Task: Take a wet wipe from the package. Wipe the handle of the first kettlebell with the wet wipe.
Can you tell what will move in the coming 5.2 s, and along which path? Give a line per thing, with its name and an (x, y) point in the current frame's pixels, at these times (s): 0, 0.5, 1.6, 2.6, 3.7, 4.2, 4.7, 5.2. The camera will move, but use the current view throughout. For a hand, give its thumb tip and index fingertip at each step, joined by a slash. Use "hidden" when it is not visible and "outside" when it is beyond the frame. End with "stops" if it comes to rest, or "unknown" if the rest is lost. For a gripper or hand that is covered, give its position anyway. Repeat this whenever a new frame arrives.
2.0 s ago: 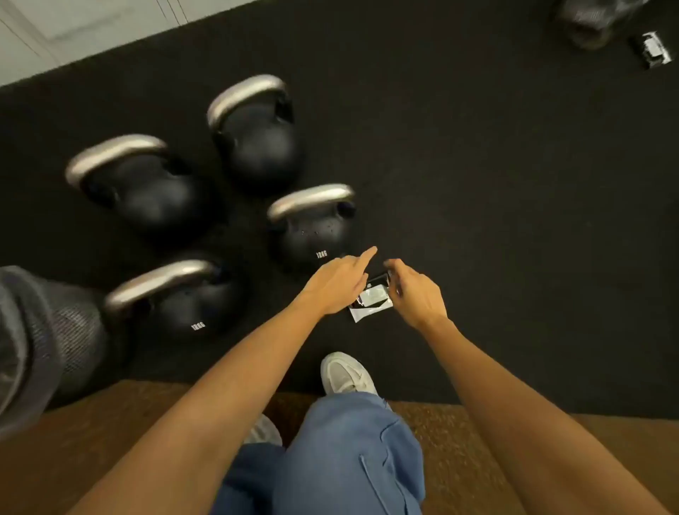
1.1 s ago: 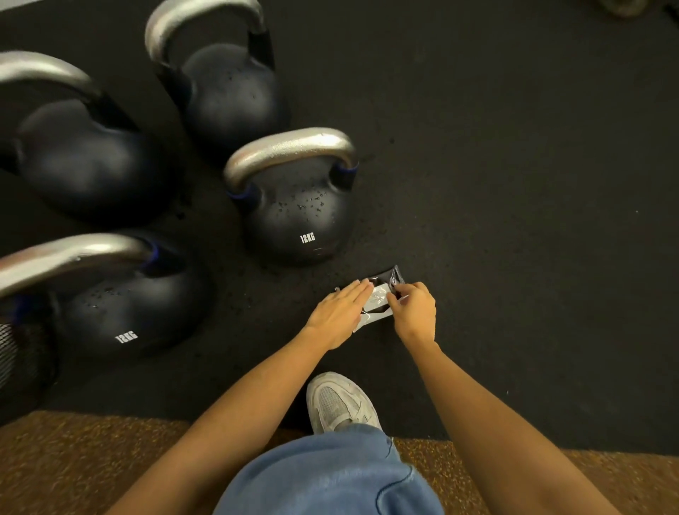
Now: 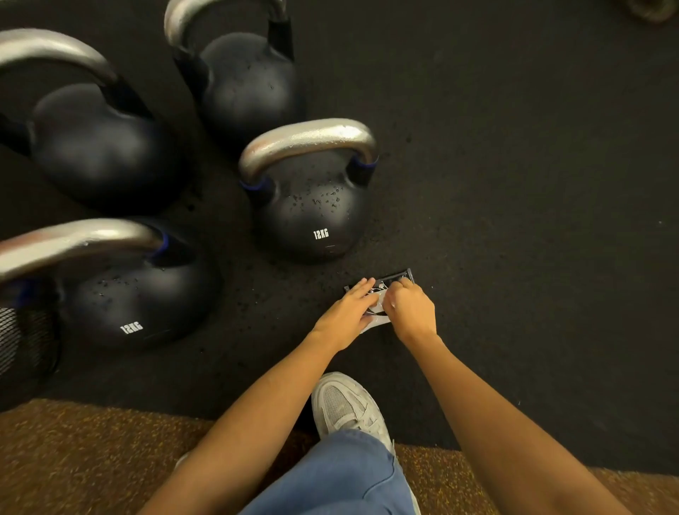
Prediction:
white wet wipe: hidden (380, 302) (395, 297) (390, 169) hidden hidden outside outside
left hand: (369, 314)/(376, 299) (369, 315)/(380, 286) (375, 316)/(380, 277) (387, 192)/(383, 194) unknown
right hand: (390, 296)/(391, 292) (391, 302)/(390, 298) (415, 294)/(414, 293) (451, 126)/(441, 129) unknown

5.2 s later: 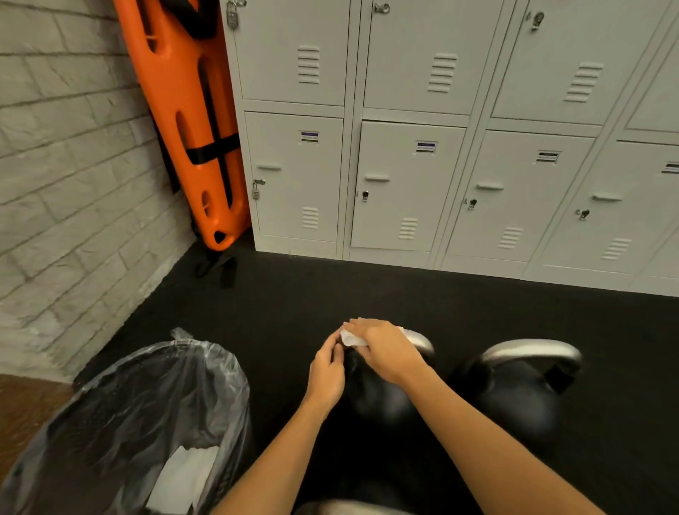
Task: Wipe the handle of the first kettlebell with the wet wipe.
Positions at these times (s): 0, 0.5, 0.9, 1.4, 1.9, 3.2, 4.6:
white wet wipe: (354, 338) (362, 334) (362, 335) (366, 336) (372, 338) stops
right hand: (358, 340)/(343, 316) (357, 340)/(343, 316) (359, 340)/(348, 315) (359, 345)/(349, 318) (370, 353)/(353, 323) (360, 344)/(349, 327) (363, 359)/(346, 333)

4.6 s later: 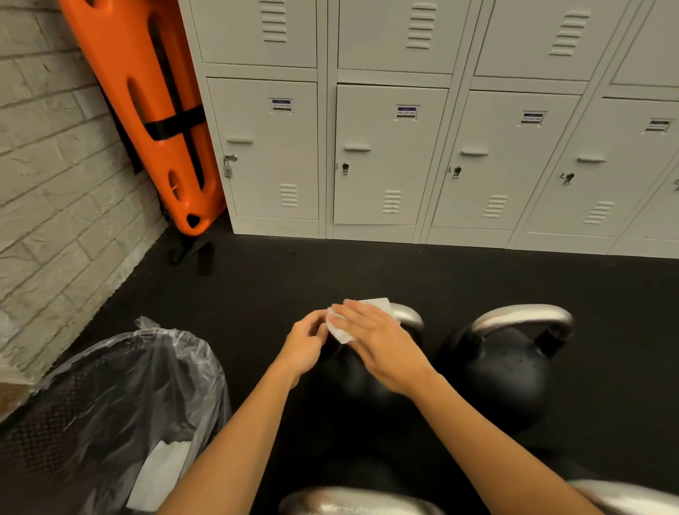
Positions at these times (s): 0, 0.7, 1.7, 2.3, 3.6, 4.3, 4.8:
white wet wipe: (355, 317) (337, 320) (374, 310) (391, 317) (376, 311) (397, 313) (374, 312)
left hand: (325, 328)/(336, 314) (328, 337)/(334, 317) (387, 326)/(395, 281) (380, 334)/(423, 298) (388, 326)/(405, 287) (408, 336)/(429, 302) (372, 312)/(385, 293)
right hand: (348, 337)/(329, 311) (328, 336)/(314, 321) (405, 331)/(411, 314) (406, 338)/(411, 319) (406, 335)/(410, 326) stops

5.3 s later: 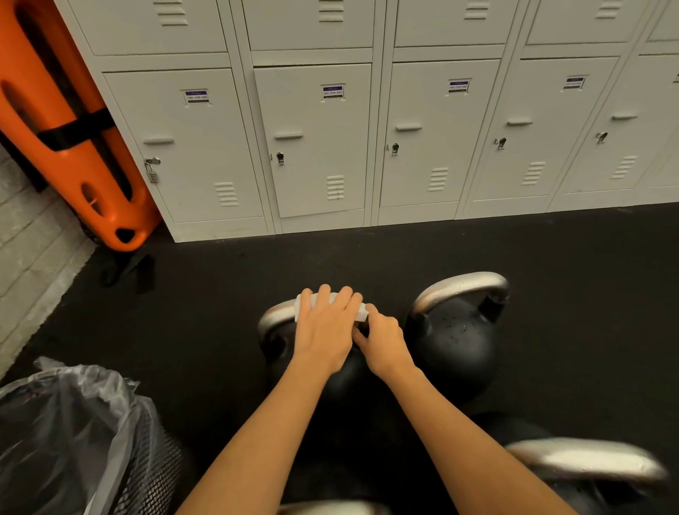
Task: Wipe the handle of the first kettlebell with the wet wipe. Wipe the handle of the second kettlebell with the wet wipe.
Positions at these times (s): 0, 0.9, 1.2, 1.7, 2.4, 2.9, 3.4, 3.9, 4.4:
white wet wipe: (331, 306) (323, 307) (313, 304) (377, 251) (478, 263) (498, 278) (484, 268) (509, 287) (481, 287)
left hand: (346, 319)/(357, 289) (320, 310)/(332, 287) (311, 302)/(324, 289) (368, 237)/(387, 246) (457, 230)/(472, 256) (478, 278)/(473, 274) (444, 252)/(454, 238) (513, 305)/(503, 279) (488, 266)/(467, 249)
right hand: (351, 325)/(356, 314) (349, 327)/(356, 316) (348, 331)/(369, 302) (377, 284)/(385, 251) (476, 255)/(480, 250) (506, 263)/(499, 255) (535, 242)/(518, 251) (552, 227)/(530, 232) (514, 259)/(499, 289)

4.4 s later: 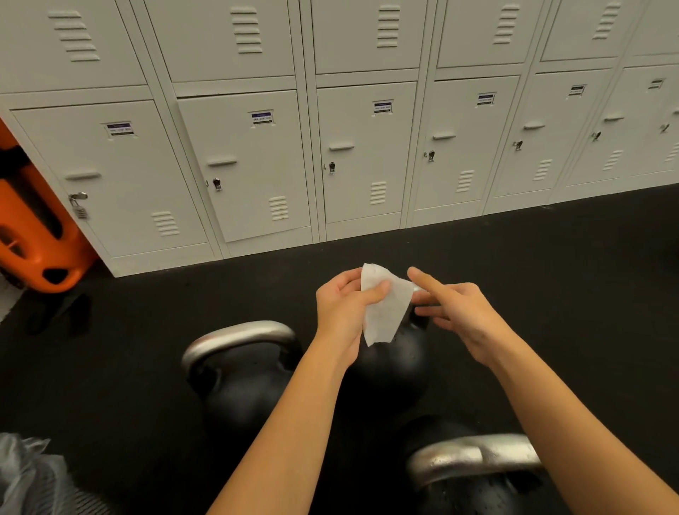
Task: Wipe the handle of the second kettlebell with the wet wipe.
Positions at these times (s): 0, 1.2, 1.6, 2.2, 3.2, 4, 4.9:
white wet wipe: (385, 302) (391, 281) (361, 276) (363, 310) (372, 303) (370, 299) (364, 299)
left hand: (388, 282)/(372, 267) (375, 283)/(363, 259) (346, 308)/(357, 302) (344, 316)/(362, 313) (342, 315)/(354, 308) (342, 315)/(354, 310) (344, 317)/(357, 315)
right hand: (408, 274)/(402, 302) (390, 267)/(384, 263) (372, 284)/(352, 261) (370, 324)/(346, 303) (383, 316)/(363, 294) (366, 314)/(347, 294) (347, 310)/(341, 305)

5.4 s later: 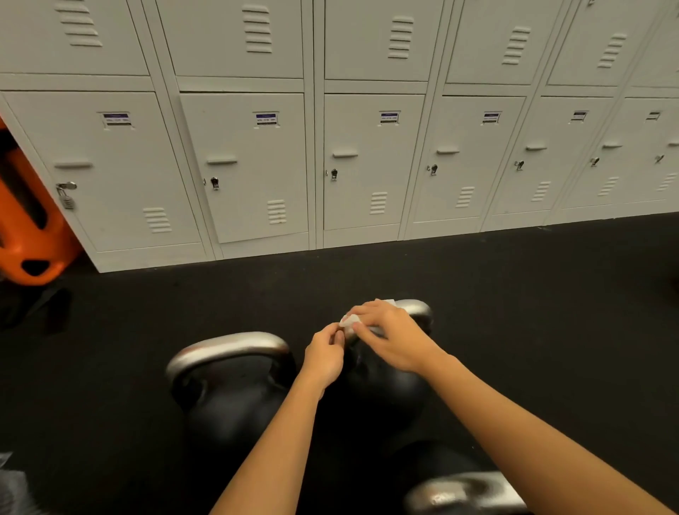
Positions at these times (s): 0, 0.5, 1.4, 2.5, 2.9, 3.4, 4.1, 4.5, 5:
white wet wipe: (361, 315) (371, 305) (359, 335) (369, 306) (371, 310) (354, 323) (399, 314) (395, 313) (394, 314)
left hand: (340, 330)/(353, 328) (339, 330)/(352, 325) (339, 332)/(352, 325) (338, 334)/(342, 325) (335, 353)/(341, 326) (341, 345)/(344, 327) (384, 336)/(384, 288) (375, 343)/(376, 293) (372, 345)/(378, 296)
right hand: (353, 324)/(350, 339) (373, 306)/(372, 325) (373, 347)/(346, 329) (371, 307)/(364, 316) (377, 325)/(358, 305) (354, 336)/(336, 325) (404, 310)/(406, 291) (421, 335)/(421, 315) (416, 328)/(420, 318)

